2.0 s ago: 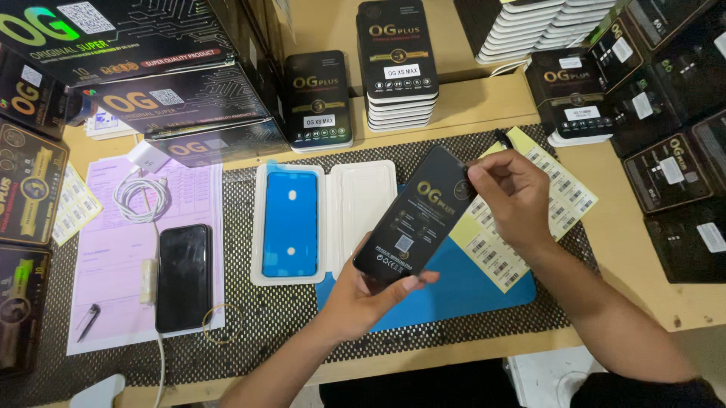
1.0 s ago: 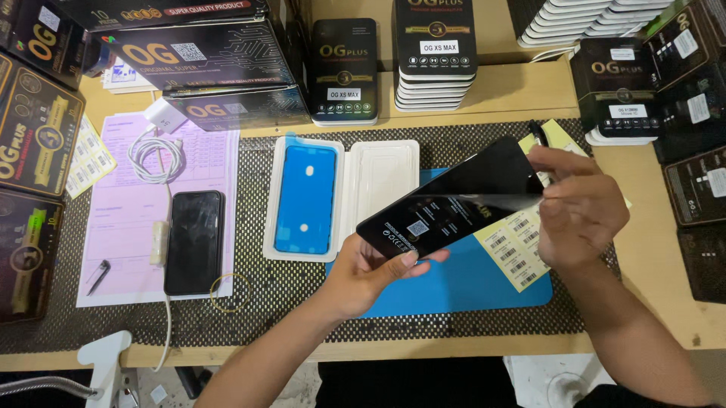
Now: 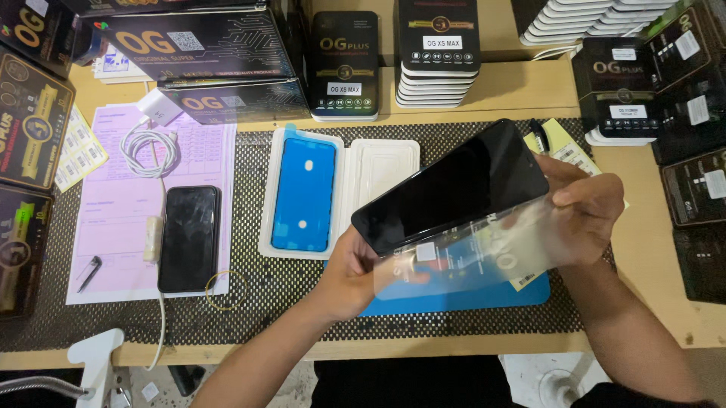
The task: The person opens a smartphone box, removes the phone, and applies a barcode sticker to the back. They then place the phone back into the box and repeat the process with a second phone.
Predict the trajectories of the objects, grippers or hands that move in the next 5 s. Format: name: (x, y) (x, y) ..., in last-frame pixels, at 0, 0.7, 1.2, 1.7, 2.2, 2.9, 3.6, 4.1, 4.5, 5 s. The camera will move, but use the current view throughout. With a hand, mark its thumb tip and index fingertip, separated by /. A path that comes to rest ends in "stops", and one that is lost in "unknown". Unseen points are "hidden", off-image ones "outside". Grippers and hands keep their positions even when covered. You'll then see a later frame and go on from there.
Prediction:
black phone screen assembly: (454, 188) (445, 192) (416, 161) (410, 166) (444, 227) (448, 218) (424, 166) (429, 184) (440, 189) (414, 167)
clear protective film with OG Plus print: (467, 254) (441, 266) (418, 254) (437, 228) (448, 216) (454, 219) (466, 219) (449, 192) (445, 191) (415, 168)
left hand: (422, 283)/(414, 211) (395, 244)/(387, 187) (362, 246)/(366, 184) (389, 235)/(377, 185) (398, 228)/(418, 224) (384, 219)/(410, 228) (400, 242)/(385, 193) (410, 241)/(399, 202) (409, 241)/(408, 202) (382, 219)/(383, 194)
right hand: (557, 213)/(558, 202) (550, 259)/(544, 266) (519, 251)/(514, 252) (534, 204)/(533, 209) (527, 175)/(522, 184) (543, 187)/(535, 189) (539, 208)/(532, 183) (542, 177)/(537, 183) (535, 163)/(530, 175) (439, 255)/(417, 230)

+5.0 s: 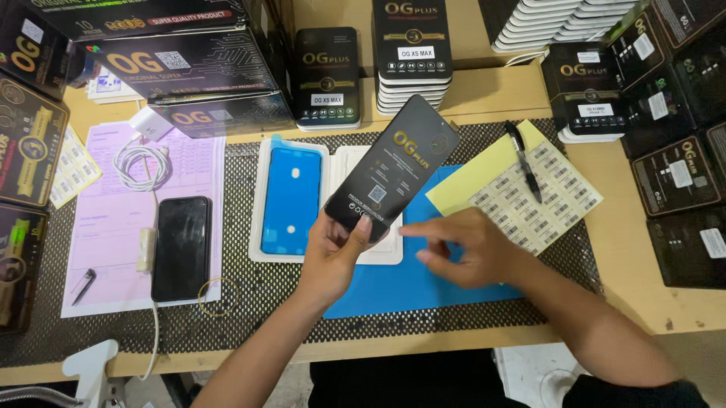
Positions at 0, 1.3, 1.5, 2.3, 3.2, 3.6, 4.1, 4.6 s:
black phone screen assembly: (392, 168) (407, 181) (412, 185) (410, 187) (411, 195) (408, 196) (414, 207) (418, 236)
clear protective film with OG Plus print: (394, 169) (410, 180) (412, 185) (410, 187) (414, 195) (408, 196) (414, 207) (418, 236)
left hand: (365, 218)/(365, 195) (384, 232)/(379, 198) (386, 235)/(385, 203) (384, 230)/(385, 205) (378, 228)/(384, 211) (378, 230)/(382, 209) (403, 248)/(399, 234) (410, 247)/(411, 240)
right hand: (419, 249)/(398, 227) (459, 188)/(434, 170) (440, 203)/(425, 190) (472, 179)/(443, 165) (455, 215)/(454, 171) (449, 203)/(453, 183) (448, 203)/(444, 191) (425, 225)/(428, 220)

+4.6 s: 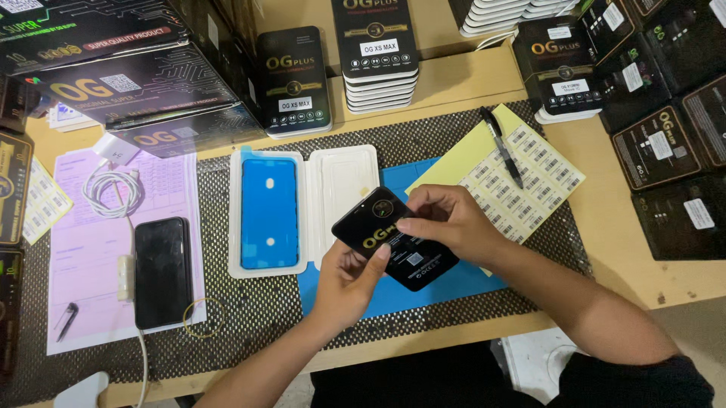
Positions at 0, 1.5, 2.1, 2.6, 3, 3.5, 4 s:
black phone screen assembly: (395, 238) (377, 244) (378, 247) (393, 247) (397, 246) stops
clear protective film with OG Plus print: (395, 238) (377, 244) (378, 247) (393, 247) (397, 246) stops
left hand: (387, 250)/(388, 243) (375, 260)/(378, 246) (375, 265)/(378, 250) (390, 260)/(393, 247) (386, 254)/(391, 245) stops
right hand: (400, 226)/(404, 220) (416, 240)/(424, 236) (418, 247)/(425, 240) (403, 228)/(402, 229) (411, 220)/(414, 234) (407, 218)/(418, 234) (412, 209)/(426, 228)

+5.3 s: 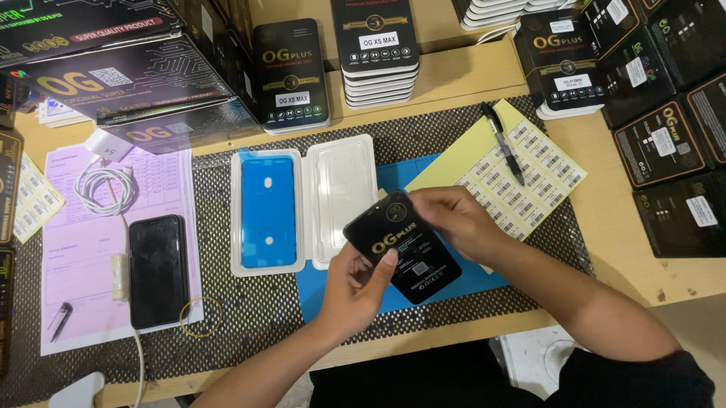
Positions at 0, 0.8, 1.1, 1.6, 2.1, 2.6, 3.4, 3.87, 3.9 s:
black phone screen assembly: (403, 246) (412, 265) (411, 262) (381, 245) (382, 263) (384, 238) (397, 241) (413, 243) (414, 243)
clear protective film with OG Plus print: (403, 246) (412, 265) (411, 262) (381, 245) hidden hidden hidden hidden hidden
left hand: (395, 256)/(396, 245) (407, 267)/(408, 246) (405, 263)/(408, 243) (361, 228)/(379, 216) (388, 254)/(413, 246) (376, 240)/(375, 236) (353, 247)/(364, 258) (372, 254)/(383, 260) (372, 254)/(383, 260)
right hand: (416, 205)/(398, 213) (401, 221)/(412, 235) (418, 199)/(419, 230) (427, 207)/(384, 193) (400, 236)/(404, 220) (395, 227)/(383, 208) (409, 235)/(395, 210) (397, 248)/(412, 198) (398, 249)/(414, 198)

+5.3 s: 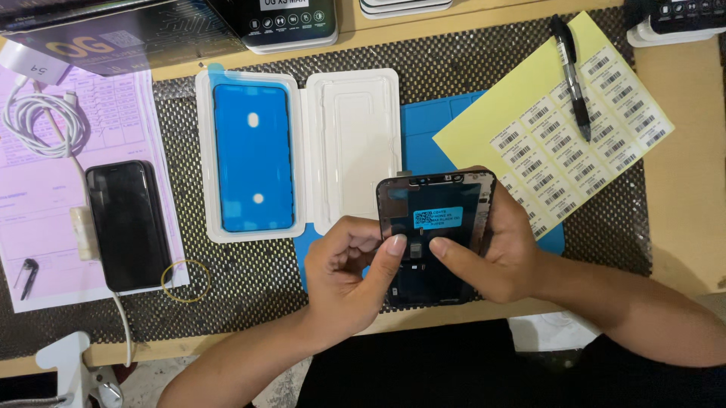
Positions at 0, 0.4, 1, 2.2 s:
black phone screen assembly: (434, 238) (434, 239) (440, 228) (452, 205)
left hand: (399, 244)/(393, 242) (399, 244)/(393, 241) (426, 281)/(397, 217) (390, 239)/(400, 226)
right hand: (437, 241)/(436, 188) (438, 242)/(438, 185) (441, 224)/(450, 164) (423, 228)/(457, 141)

